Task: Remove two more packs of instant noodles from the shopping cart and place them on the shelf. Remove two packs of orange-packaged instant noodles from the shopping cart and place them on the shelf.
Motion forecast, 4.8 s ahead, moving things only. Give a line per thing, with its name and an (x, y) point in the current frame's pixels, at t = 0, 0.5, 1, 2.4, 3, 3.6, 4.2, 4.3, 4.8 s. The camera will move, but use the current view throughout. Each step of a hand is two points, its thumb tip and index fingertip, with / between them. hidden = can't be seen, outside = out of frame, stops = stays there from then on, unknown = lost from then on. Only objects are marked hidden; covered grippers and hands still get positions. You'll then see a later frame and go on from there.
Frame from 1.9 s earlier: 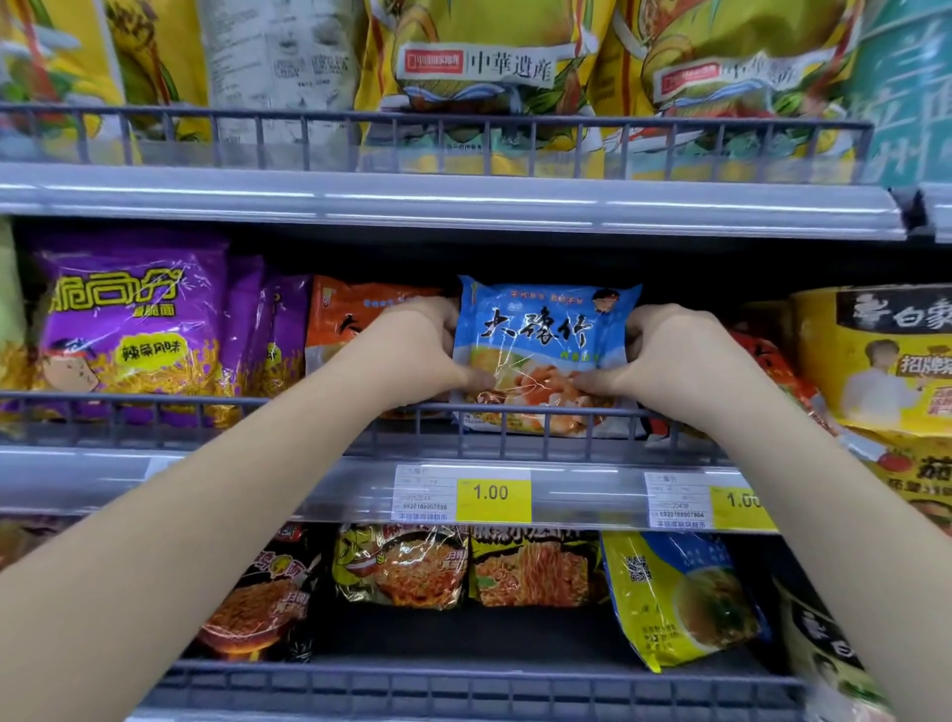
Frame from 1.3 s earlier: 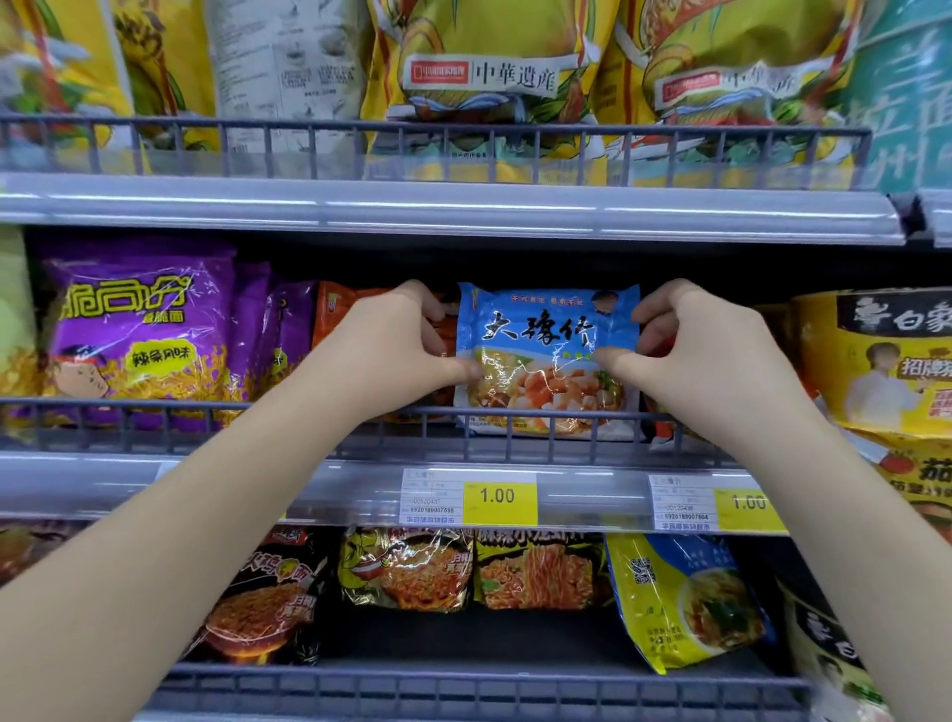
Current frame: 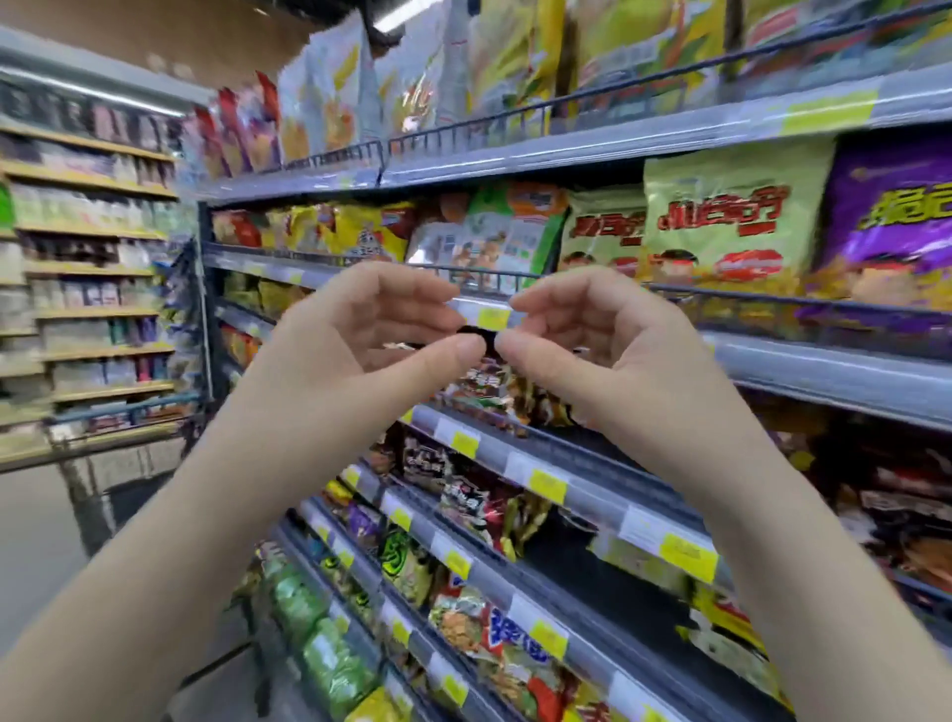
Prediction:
left hand: (477, 351)/(459, 301) (57, 415)/(48, 390) (105, 374)/(95, 361) (89, 382)/(87, 383) (117, 420)/(110, 427) (134, 465)/(130, 470) (132, 470)/(130, 474) stops
right hand: (500, 339)/(515, 314) (86, 407)/(104, 388) (141, 374)/(140, 364) (121, 374)/(120, 374) (148, 416)/(149, 414) (179, 480)/(186, 483) (188, 516)/(212, 518) (188, 519)/(214, 521) (181, 527)/(208, 533)

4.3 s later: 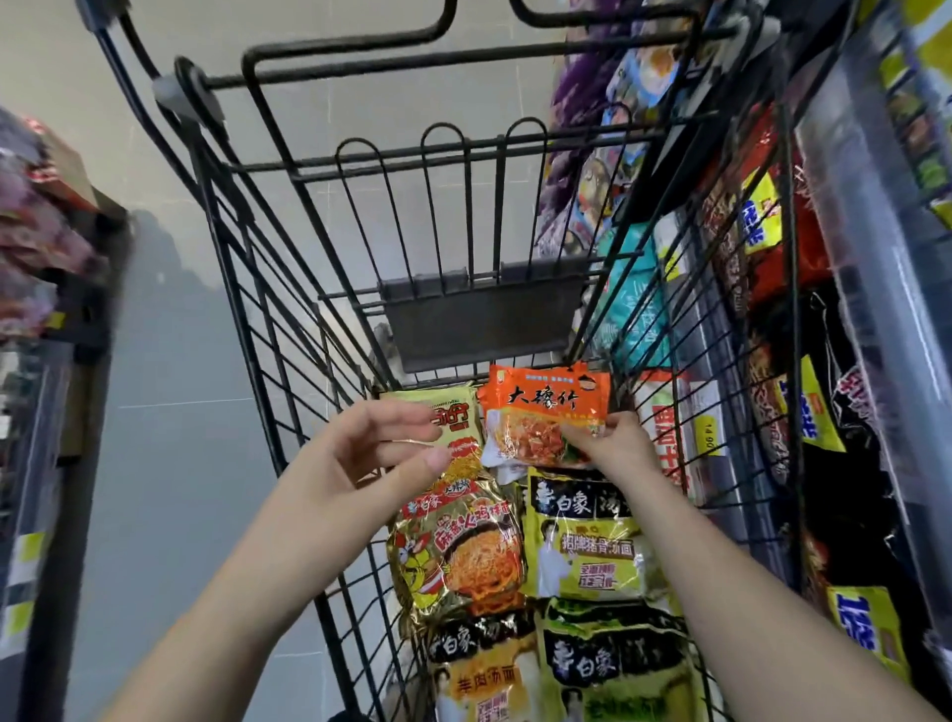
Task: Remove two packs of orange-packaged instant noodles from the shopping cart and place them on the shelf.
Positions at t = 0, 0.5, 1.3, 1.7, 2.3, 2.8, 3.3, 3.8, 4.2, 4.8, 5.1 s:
orange instant noodle pack: (546, 417) (540, 416) (574, 416) (628, 414) (698, 473) (746, 483) (747, 463) (831, 430) hidden hidden hidden
light green crispy noodle pack: (449, 424) (449, 424) (449, 424) (449, 424) (436, 430) (441, 427) (448, 417) (444, 377) (371, 136) hidden hidden
left hand: (442, 462)/(434, 423) (430, 474)/(426, 434) (444, 458)/(428, 422) (443, 433)/(410, 416) (438, 452)/(402, 448) (443, 449)/(418, 450) (436, 419)/(419, 420) (425, 389)/(412, 389) (194, 119)/(229, 56) unknown
right hand: (559, 422)/(604, 418) (537, 419)/(581, 423) (582, 416)/(590, 415) (654, 430)/(652, 416) (753, 516)/(726, 475) (860, 580)/(754, 472) (861, 547)/(759, 462) outside/(842, 424) unknown

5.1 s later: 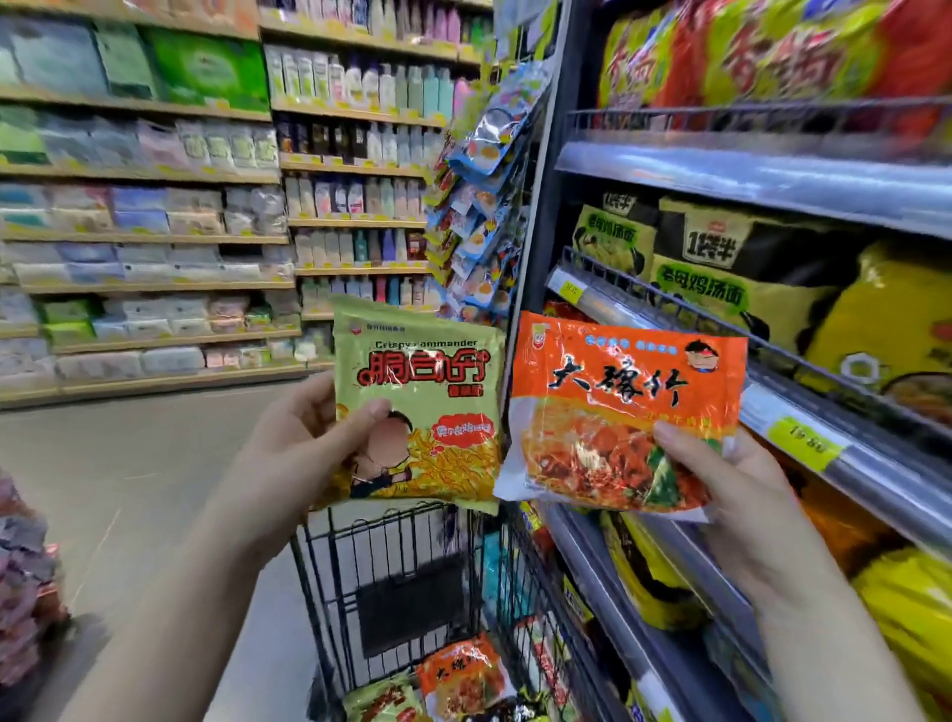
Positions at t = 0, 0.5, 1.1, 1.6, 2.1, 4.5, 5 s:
orange instant noodle pack: (625, 417) outside hidden hidden hidden hidden hidden
light green crispy noodle pack: (416, 406) (529, 518) hidden hidden hidden hidden hidden
left hand: (384, 414)/(391, 385) (471, 508)/(506, 442) unknown
right hand: (660, 440)/(644, 412) outside unknown

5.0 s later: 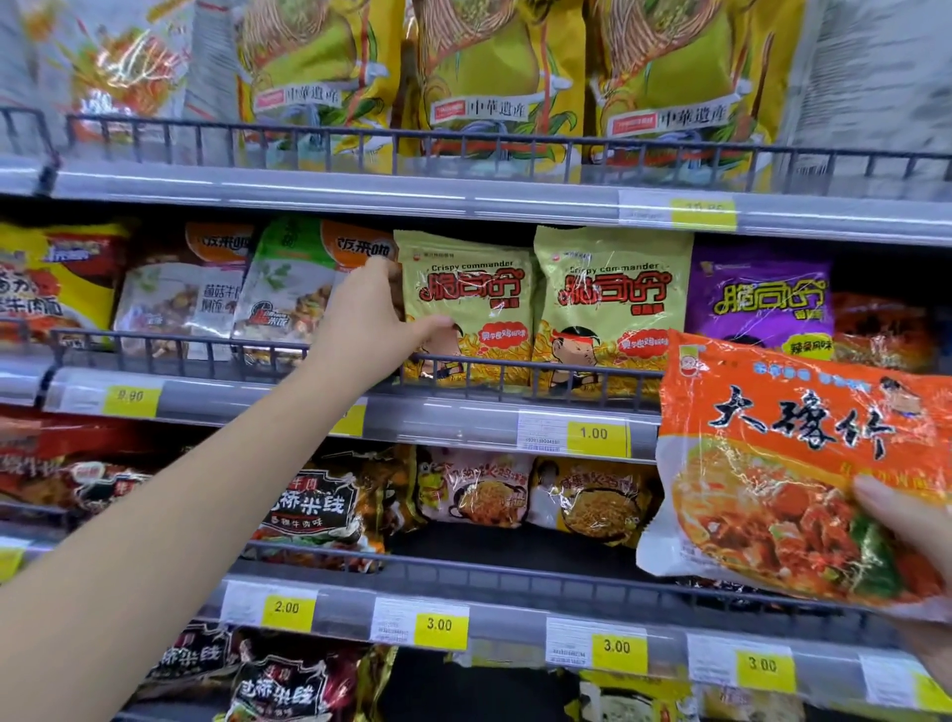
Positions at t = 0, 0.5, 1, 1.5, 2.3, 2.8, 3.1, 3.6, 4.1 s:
orange instant noodle pack: hidden hidden (833, 449) outside outside (920, 332) (919, 338) (923, 347) outside

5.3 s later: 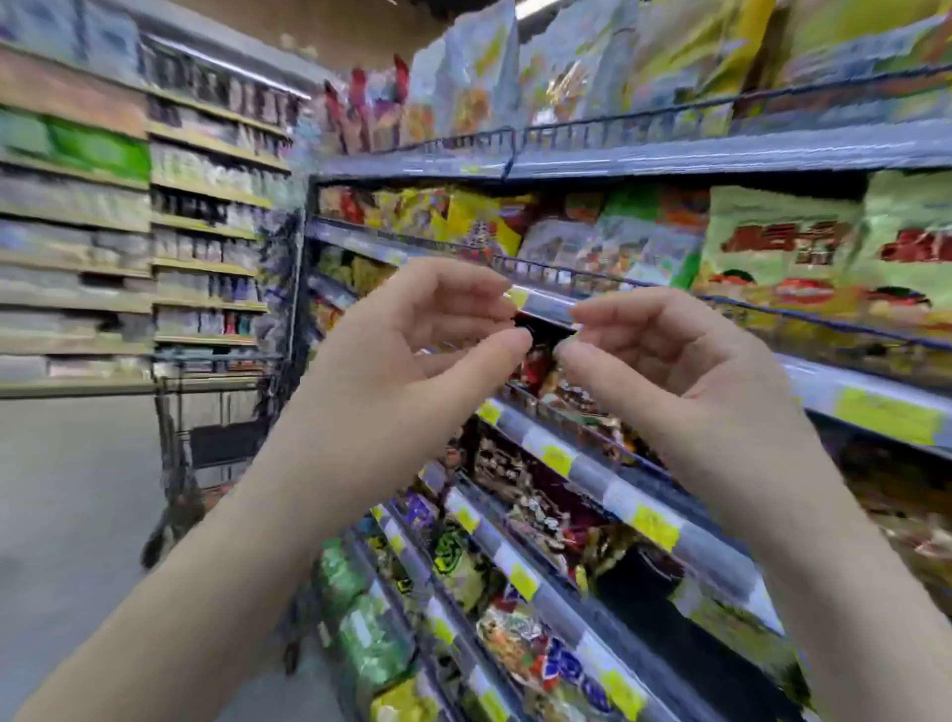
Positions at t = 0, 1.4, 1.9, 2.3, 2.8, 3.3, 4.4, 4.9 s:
left hand: (524, 343)/(513, 298) (248, 316)/(239, 308) (214, 299)/(210, 294) (217, 309)/(212, 307) (218, 347)/(212, 347) (218, 407)/(212, 407) (214, 424)/(208, 427) (214, 423)/(209, 427)
right hand: (578, 360)/(575, 327) (273, 324)/(273, 315) (233, 305)/(235, 300) (238, 315)/(238, 312) (242, 344)/(241, 344) (248, 419)/(251, 419) (249, 483)/(275, 480) (248, 482)/(270, 487)

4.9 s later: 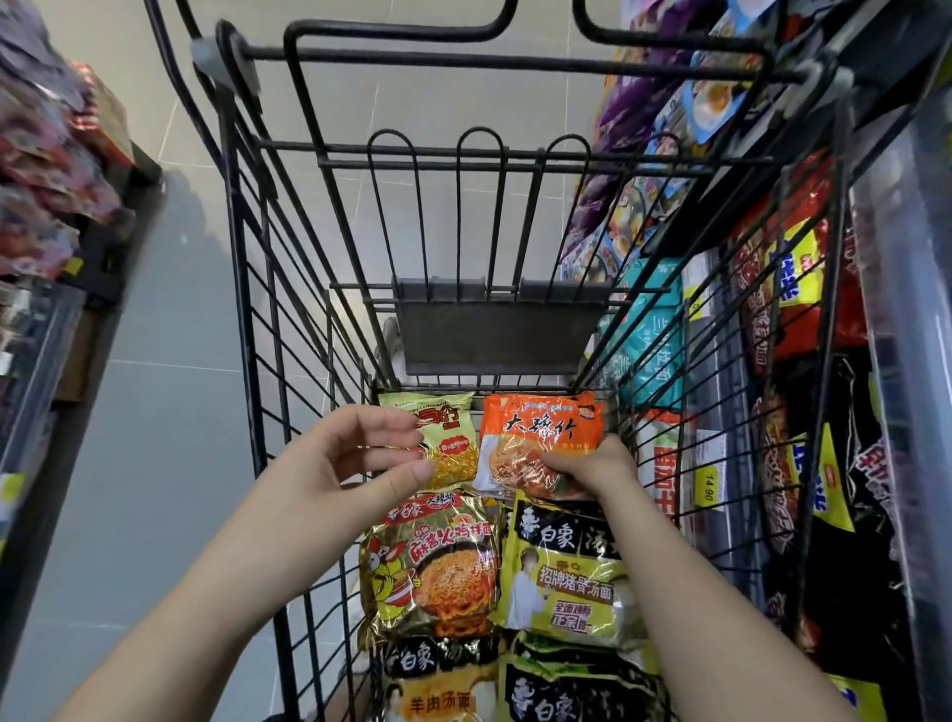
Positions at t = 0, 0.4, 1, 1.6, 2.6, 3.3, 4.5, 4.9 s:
orange instant noodle pack: (540, 444) (556, 434) (610, 444) (714, 492) (752, 520) hidden hidden hidden
light green crispy noodle pack: (437, 435) (437, 435) (435, 438) (426, 434) (445, 425) (461, 350) hidden hidden
left hand: (428, 473)/(417, 427) (446, 475)/(429, 433) (440, 443)/(405, 421) (441, 452)/(403, 451) (445, 440)/(435, 432) (421, 399)/(413, 343) unknown
right hand: (533, 456)/(581, 448) (552, 439)/(572, 433) (623, 470)/(634, 434) (744, 546)/(728, 474) (785, 580)/(764, 504) unknown

